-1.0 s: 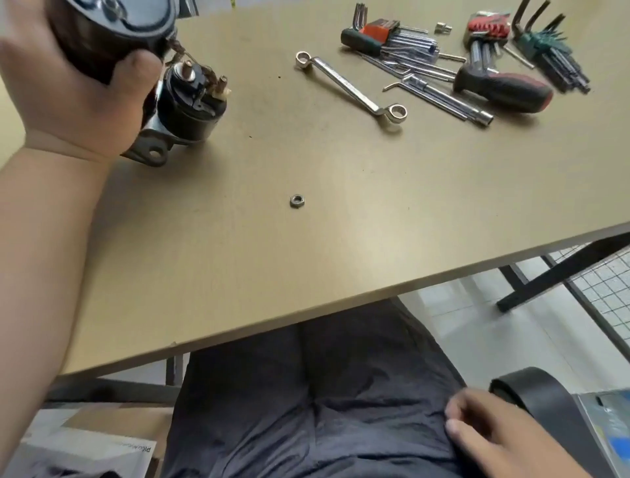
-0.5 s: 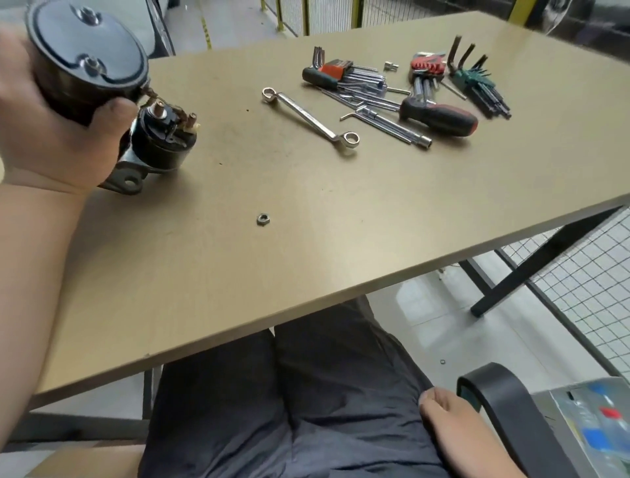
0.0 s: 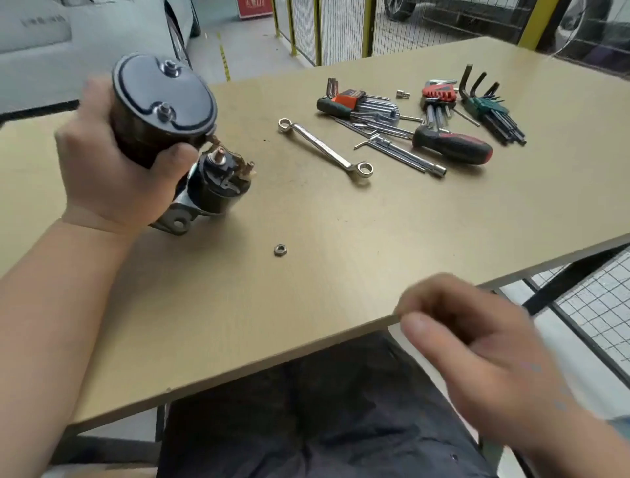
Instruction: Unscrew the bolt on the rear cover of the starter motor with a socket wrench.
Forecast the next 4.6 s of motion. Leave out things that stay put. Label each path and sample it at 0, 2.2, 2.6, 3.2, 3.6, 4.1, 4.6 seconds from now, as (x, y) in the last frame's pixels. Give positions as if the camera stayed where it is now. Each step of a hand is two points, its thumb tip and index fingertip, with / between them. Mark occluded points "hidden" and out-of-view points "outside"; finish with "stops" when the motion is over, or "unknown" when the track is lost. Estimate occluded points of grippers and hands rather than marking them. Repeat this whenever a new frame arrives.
starter motor: hidden hidden hidden (420, 114) (223, 145) (146, 142) (155, 101)
round black rear cover: hidden hidden hidden (444, 33) (220, 76) (152, 102) (165, 56)
small hex nut: hidden hidden hidden hidden (227, 54) (152, 74) (164, 35)
small hex nut: hidden hidden hidden hidden (218, 86) (153, 120) (168, 68)

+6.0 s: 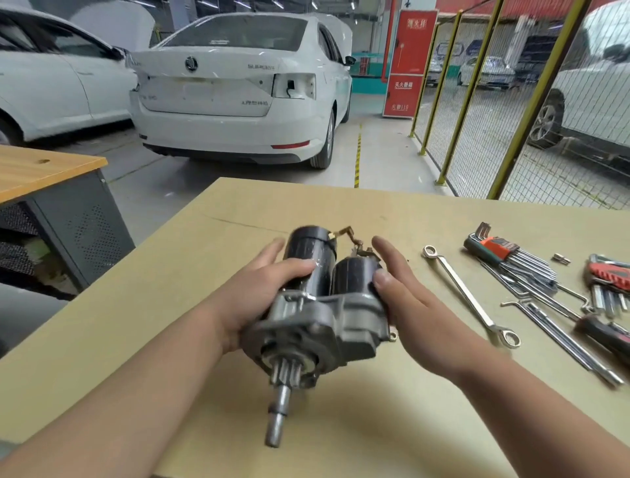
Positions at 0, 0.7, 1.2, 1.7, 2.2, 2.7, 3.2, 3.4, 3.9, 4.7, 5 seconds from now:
starter motor: (315, 306) (318, 265) (338, 273) (329, 290) (327, 248) (331, 246) (343, 253) (337, 256) (316, 262) (311, 256) (299, 258)
round black rear cover: (311, 239) (290, 194) (354, 230) (369, 277) (356, 226) (359, 222) (399, 264) (393, 275) (368, 287) (371, 281) (364, 283)
chrome socket wrench: (573, 342) (573, 342) (573, 342) (573, 342) (573, 342) (573, 342) (573, 342) (563, 340) (425, 276) (403, 288) (401, 289)
small hex nut: hidden hidden (356, 207) (375, 255) (359, 208) (360, 205) (410, 249) (406, 263) (379, 281) hidden hidden
small hex nut: hidden hidden (355, 242) (371, 297) (360, 238) (366, 234) (408, 280) (400, 291) (373, 301) (376, 297) hidden
left hand: (317, 269)/(310, 240) (320, 240)/(266, 177) (353, 288)/(315, 188) (369, 312)/(338, 237) (354, 260)/(328, 207) (352, 250)/(329, 214) (390, 286)/(362, 244) (392, 291)/(357, 246) (355, 305)/(339, 256) (392, 304)/(383, 260) (389, 291)/(383, 271)
right hand: (380, 274)/(368, 228) (350, 268)/(358, 213) (365, 288)/(362, 229) (350, 324)/(364, 234) (480, 222)/(473, 225) (419, 258)/(412, 253) (581, 283)/(576, 286) (545, 306)/(554, 303) (407, 269)/(412, 280) (386, 281)/(394, 285) (381, 285)/(383, 278)

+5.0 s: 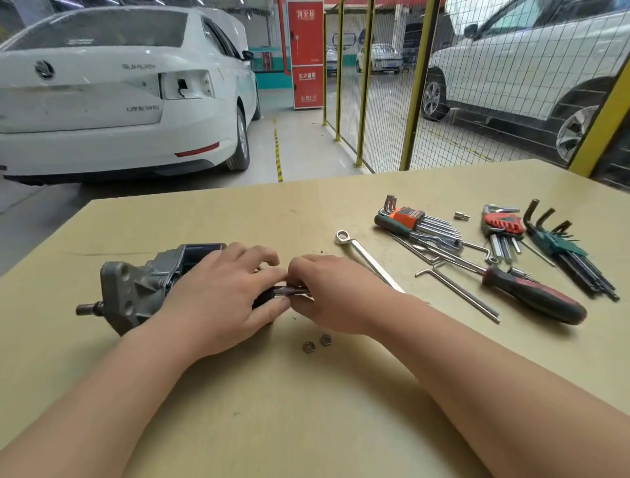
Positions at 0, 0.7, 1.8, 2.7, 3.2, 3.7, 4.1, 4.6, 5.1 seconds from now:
starter motor: (172, 286) (175, 291) (172, 292) (170, 294) (168, 293) (169, 293) (167, 294) (169, 298) (175, 294)
round black rear cover: (266, 295) hidden (268, 288) (268, 296) (267, 292) (268, 300) (269, 307) (271, 315) (258, 309)
chrome socket wrench: (305, 292) (320, 295) (314, 289) (314, 292) (316, 295) (331, 292) (331, 293) (343, 266) (315, 312)
small hex nut: hidden hidden hidden hidden hidden (276, 296) (430, 360) stops
left hand: (291, 299)/(290, 273) (288, 287)/(287, 284) (292, 286)/(287, 280) (299, 297)/(293, 276) (289, 301)/(288, 277) (282, 293)/(279, 294) (293, 294)/(288, 279) (303, 320)/(296, 270) (263, 344)/(271, 269)
right hand: (286, 291)/(289, 282) (323, 284)/(333, 301) (318, 287)/(318, 292) (311, 286)/(314, 284) (310, 287)/(314, 279) (328, 286)/(331, 290) (328, 287)/(330, 290) (344, 262)/(347, 267) (315, 303)/(315, 309)

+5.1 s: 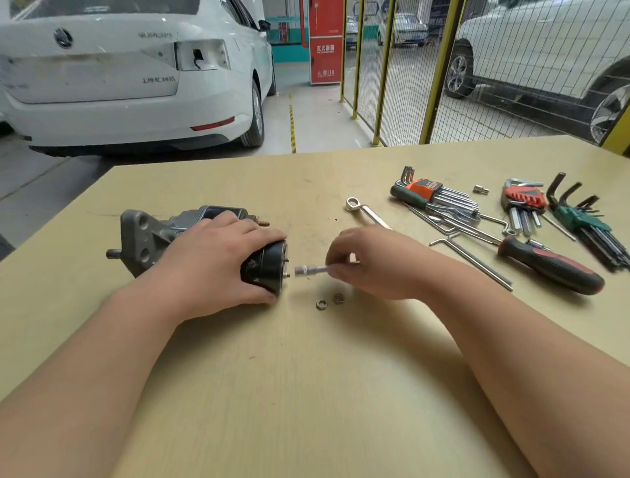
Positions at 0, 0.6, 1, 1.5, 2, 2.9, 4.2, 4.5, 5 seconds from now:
starter motor: (197, 246) (193, 248) (192, 248) (192, 251) (187, 246) stops
round black rear cover: (275, 266) (275, 262) (275, 258) (274, 259) (269, 254) stops
chrome socket wrench: (330, 268) (324, 267) (325, 264) (317, 270) (309, 262) (304, 258) (303, 260) (301, 257) (335, 251)
small hex nut: (286, 275) (285, 271) (285, 267) hidden hidden hidden hidden hidden (277, 264)
left hand: (279, 297)/(287, 230) (279, 298)/(285, 228) (280, 296)/(284, 221) (280, 295)/(285, 222) (277, 286)/(280, 217) stops
right hand: (329, 263)/(329, 269) (324, 260)/(326, 267) (328, 259)/(331, 268) (322, 261)/(328, 275) (306, 253)/(318, 276) (303, 252)/(310, 245) (313, 255)/(312, 248) (310, 257)/(309, 259) (331, 253)/(328, 246)

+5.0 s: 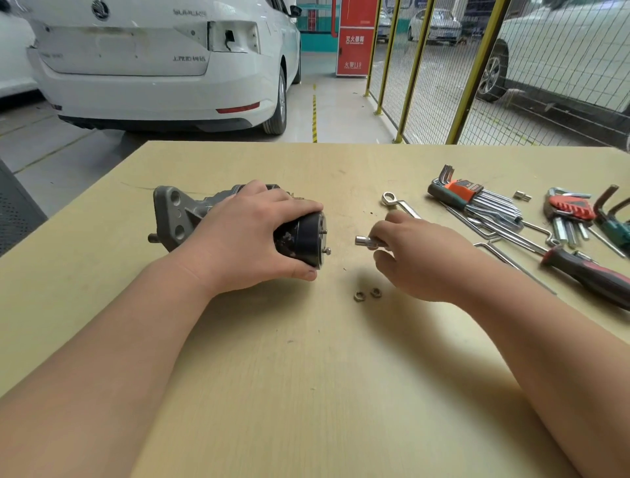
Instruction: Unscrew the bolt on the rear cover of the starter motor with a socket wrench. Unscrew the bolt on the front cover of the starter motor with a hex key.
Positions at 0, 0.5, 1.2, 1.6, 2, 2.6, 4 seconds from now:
starter motor: (234, 227) (238, 226) (241, 229) (244, 233) (244, 230) (238, 220) (231, 212)
round black rear cover: (313, 239) (315, 241) (319, 248) (321, 253) (319, 255) (311, 222) (391, 224)
chrome socket wrench: (379, 243) (369, 363) stops
small hex nut: (326, 250) (326, 252) (328, 258) (346, 262) (364, 266) stops
left hand: (321, 271)/(323, 200) (324, 275)/(325, 203) (323, 282)/(329, 210) (322, 285)/(331, 215) (315, 289)/(324, 211) (303, 252)/(291, 196) (279, 241)/(251, 182)
right hand: (372, 245)/(368, 238) (323, 248)/(331, 258) (329, 246)/(335, 264) (358, 256)/(364, 259) (326, 269)/(332, 221) (281, 249)/(303, 178) (376, 209)/(368, 206)

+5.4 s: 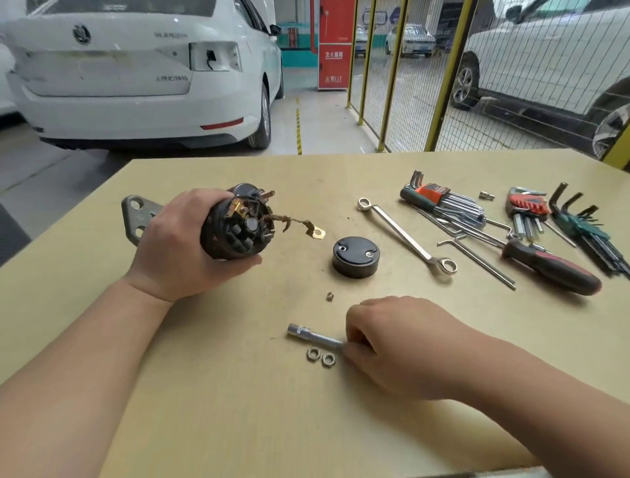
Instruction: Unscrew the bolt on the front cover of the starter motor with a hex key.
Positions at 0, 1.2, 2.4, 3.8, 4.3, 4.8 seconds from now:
starter motor: (217, 225) (215, 223) (214, 224) (243, 230) (246, 240) (227, 235)
round black rear cover: (355, 256) (349, 250) (362, 229) stops
chrome socket wrench: (335, 344) hidden hidden (373, 330) stops
left hand: (257, 248)/(229, 194) (257, 245)/(225, 194) (261, 248)/(230, 193) (189, 165)/(245, 186) unknown
right hand: (335, 334)/(350, 334) (334, 239)/(345, 213) (319, 254)/(310, 266) (294, 206)/(271, 204) (270, 162)/(265, 143) (280, 167)/(273, 185)

